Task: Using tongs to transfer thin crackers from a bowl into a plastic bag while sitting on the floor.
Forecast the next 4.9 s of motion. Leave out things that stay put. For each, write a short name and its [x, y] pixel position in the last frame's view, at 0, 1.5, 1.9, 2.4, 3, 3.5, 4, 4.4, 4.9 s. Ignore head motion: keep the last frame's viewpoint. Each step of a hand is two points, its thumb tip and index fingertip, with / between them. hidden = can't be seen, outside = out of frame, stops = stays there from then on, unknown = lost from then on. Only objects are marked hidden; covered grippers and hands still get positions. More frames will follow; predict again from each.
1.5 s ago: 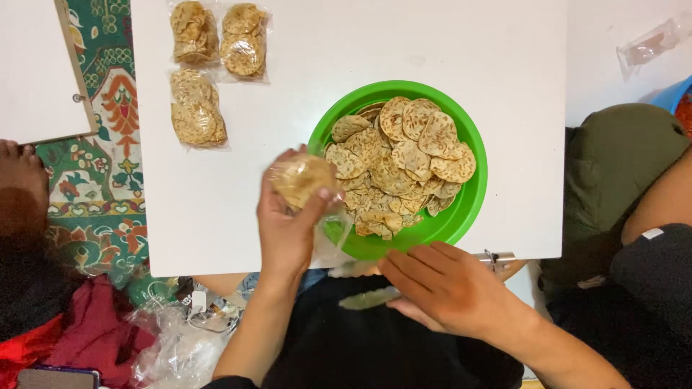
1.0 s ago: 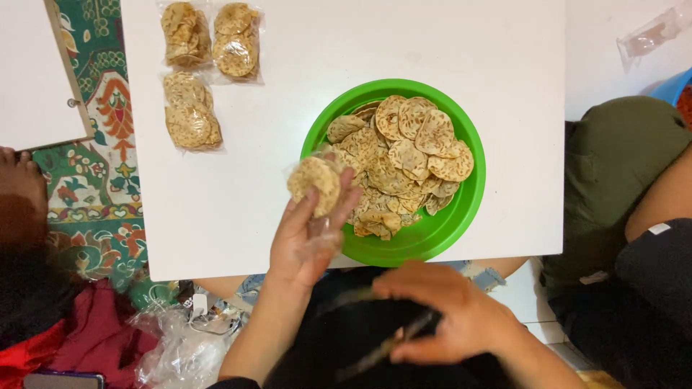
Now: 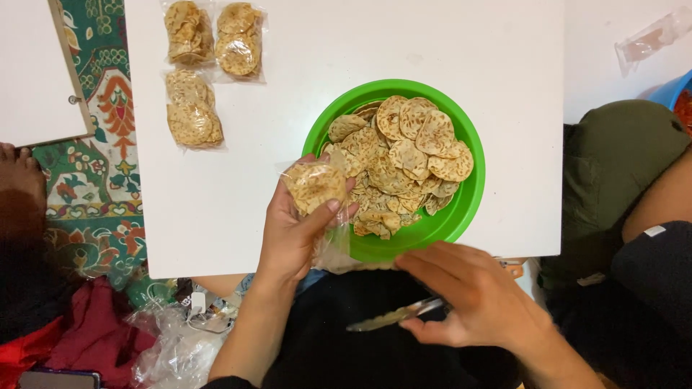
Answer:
clear plastic bag of crackers: [320, 203] [294, 215] [294, 215] [295, 214] [285, 194] [288, 195] [297, 195] [318, 199] [316, 203]
metal tongs: [427, 292] [474, 244] [460, 249] [439, 229] [465, 238] [472, 276] [460, 270] [453, 270] [441, 262]
thin round cracker: hidden hidden hidden hidden [376, 199] [345, 247] [340, 229] [339, 224] [332, 222]
left hand: [336, 207]/[316, 157] [296, 207]/[282, 168] [297, 209]/[284, 169] [297, 207]/[283, 167] [291, 205]/[268, 162] [300, 207]/[270, 165] [329, 226]/[260, 159] [341, 241]/[314, 170] [279, 196]/[311, 156]
right hand: [411, 321]/[404, 259] [436, 238]/[465, 200] [411, 254]/[419, 217] [415, 230]/[426, 214] [444, 237]/[455, 219] [432, 272]/[430, 267] [419, 268]/[411, 258] [414, 267]/[404, 259] [399, 259]/[391, 251]

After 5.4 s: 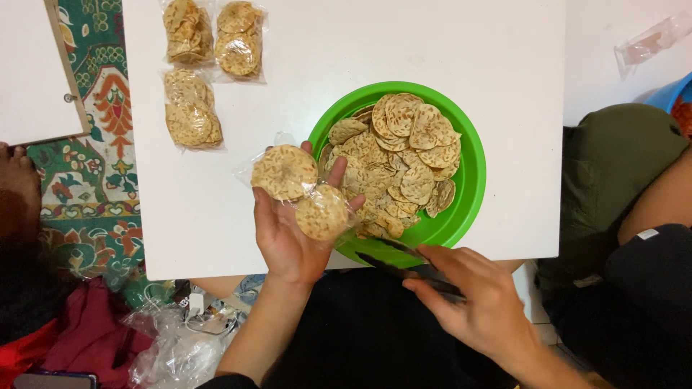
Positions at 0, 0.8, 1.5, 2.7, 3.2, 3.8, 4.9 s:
clear plastic bag of crackers: [304, 193] [313, 193] [281, 195] [297, 200] [301, 198] [307, 199] [310, 194]
metal tongs: [435, 279] [395, 284] [398, 292] [394, 298] [392, 295] [396, 299] [391, 291]
thin round cracker: [322, 213] [328, 214] [298, 218] [318, 227] [319, 224] [325, 222] [323, 214]
left hand: [256, 189]/[289, 147] [263, 187]/[290, 147] [225, 191]/[266, 150] [246, 191]/[285, 152] [252, 197]/[295, 154] [262, 197]/[300, 156] [274, 194]/[316, 158]
right hand: [412, 287]/[422, 249] [384, 273]/[379, 270] [388, 292]/[382, 276] [386, 297]/[380, 280] [375, 284]/[373, 277] [378, 282]/[374, 280] [374, 275]/[370, 272]

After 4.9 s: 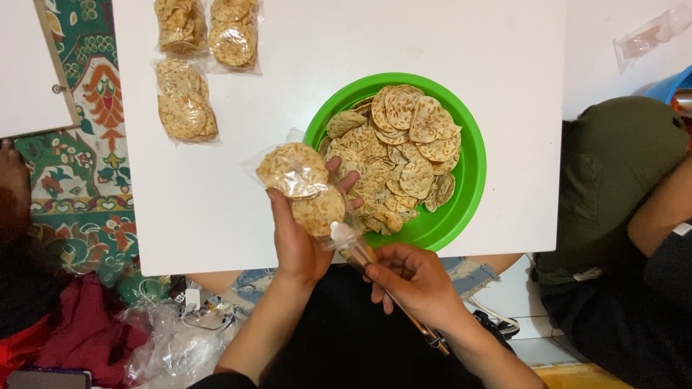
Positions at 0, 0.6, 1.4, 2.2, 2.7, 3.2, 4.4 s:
clear plastic bag of crackers: [306, 189] [308, 189] [295, 185] [321, 193] [314, 189] [292, 184] [294, 187]
metal tongs: [388, 286] [401, 268] [384, 291] [402, 304] [406, 307] [405, 301] [398, 277]
thin round cracker: [319, 210] [316, 204] [310, 200] [328, 215] [322, 210] [303, 202] [300, 200]
left hand: [269, 189]/[312, 153] [268, 176]/[311, 150] [254, 193]/[290, 149] [306, 195]/[300, 142] [310, 197]/[280, 147] [252, 178]/[300, 148] [253, 172]/[293, 142]
right hand: [371, 270]/[367, 268] [381, 295]/[379, 245] [421, 282]/[354, 264] [383, 285]/[380, 302] [386, 286]/[382, 304] [388, 288]/[380, 287] [419, 295]/[390, 255]

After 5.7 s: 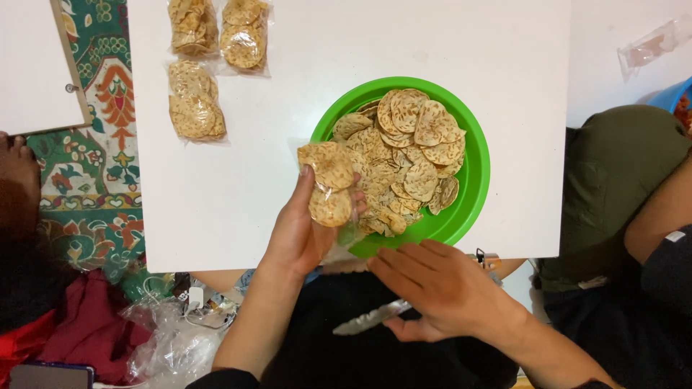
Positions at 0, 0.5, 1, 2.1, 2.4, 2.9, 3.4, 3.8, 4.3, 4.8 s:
clear plastic bag of crackers: [330, 189] [309, 190] [311, 191] [304, 178] [306, 179] [288, 172] [270, 176] [263, 181] [285, 185] [299, 183]
metal tongs: [411, 290] [416, 284] [424, 304] [408, 311] [371, 290] [388, 288] [433, 269] [427, 267] [404, 284] [385, 284]
thin round cracker: [331, 204] [313, 201] [313, 199] [309, 188] [311, 186] [294, 179] [280, 180] [273, 187] [288, 189] [308, 194]
left hand: [305, 168]/[341, 161] [274, 166]/[322, 149] [273, 165]/[326, 152] [258, 167]/[308, 140] [263, 165]/[311, 139] [243, 175]/[278, 137] [225, 190]/[251, 142] [217, 197]/[239, 149] [232, 176]/[272, 146] [253, 175]/[292, 141]
right hand: [388, 313]/[373, 257] [399, 309]/[388, 251] [418, 335]/[398, 264] [417, 339]/[374, 275] [402, 320]/[351, 269] [421, 305]/[369, 266] [464, 235]/[401, 248] [453, 229]/[397, 232] [397, 279]/[389, 269] [375, 279]/[366, 255]

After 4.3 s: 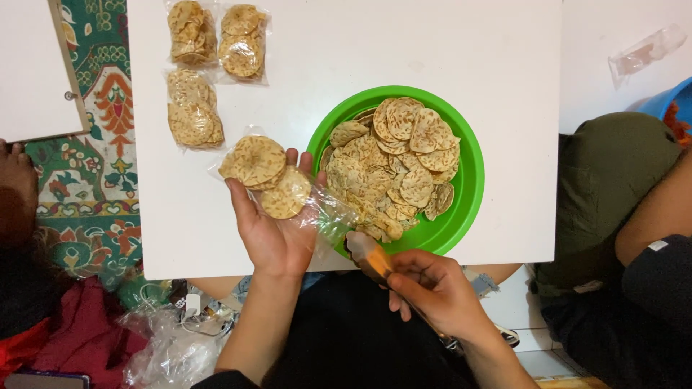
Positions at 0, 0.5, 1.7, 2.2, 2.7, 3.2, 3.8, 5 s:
clear plastic bag of crackers: [281, 189] [295, 188] [262, 199] [278, 203] [271, 184] [291, 184] [303, 186] [315, 186]
metal tongs: [400, 287] [381, 287] [502, 258] [448, 219] [460, 254] [430, 275] [395, 265] [378, 283]
thin round cracker: [284, 193] [304, 198] [270, 204] [284, 210] [277, 189] [299, 193] [311, 196] hidden
thin irregular cracker: hidden hidden hidden hidden [382, 218] [353, 243] [334, 217] [324, 202]
left hand: [228, 181]/[268, 151] [249, 180]/[288, 146] [215, 188]/[255, 157] [236, 194]/[269, 163] [233, 179]/[256, 148] [273, 184]/[295, 148] [277, 184]/[304, 145] [269, 181]/[316, 146]
right hand: [393, 282]/[385, 272] [372, 282]/[362, 258] [468, 257]/[482, 231] [422, 220]/[427, 201] [441, 257]/[437, 239] [413, 272]/[400, 262] [384, 263]/[375, 248] [365, 270]/[364, 258]

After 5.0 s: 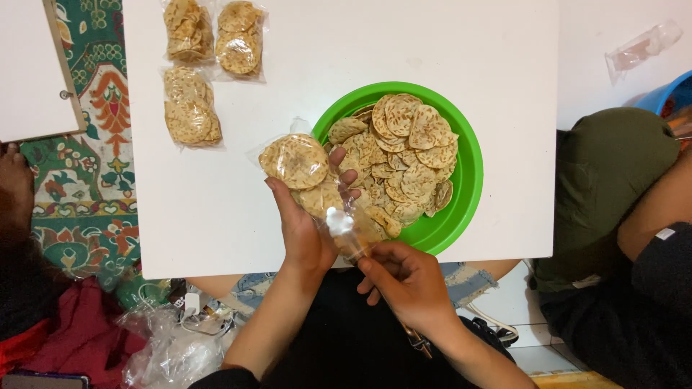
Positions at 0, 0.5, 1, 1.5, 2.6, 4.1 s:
clear plastic bag of crackers: [313, 184] [252, 181] [269, 194] [273, 195] [280, 195] [286, 201]
metal tongs: [377, 281] [434, 285] [421, 214] [441, 256] [461, 273] [432, 149]
thin irregular cracker: [322, 200] [258, 192] [277, 202] [281, 205] [287, 207] [293, 212]
left hand: [267, 180]/[313, 144] [200, 178]/[242, 135] [226, 184]/[263, 148] [226, 185]/[269, 150] [235, 184]/[279, 151] [243, 189]/[286, 155]
right hand: [364, 268]/[363, 256] [421, 254]/[407, 263] [402, 181]/[402, 212] [407, 223]/[413, 243] [425, 250]/[432, 254] [400, 164]/[398, 158]

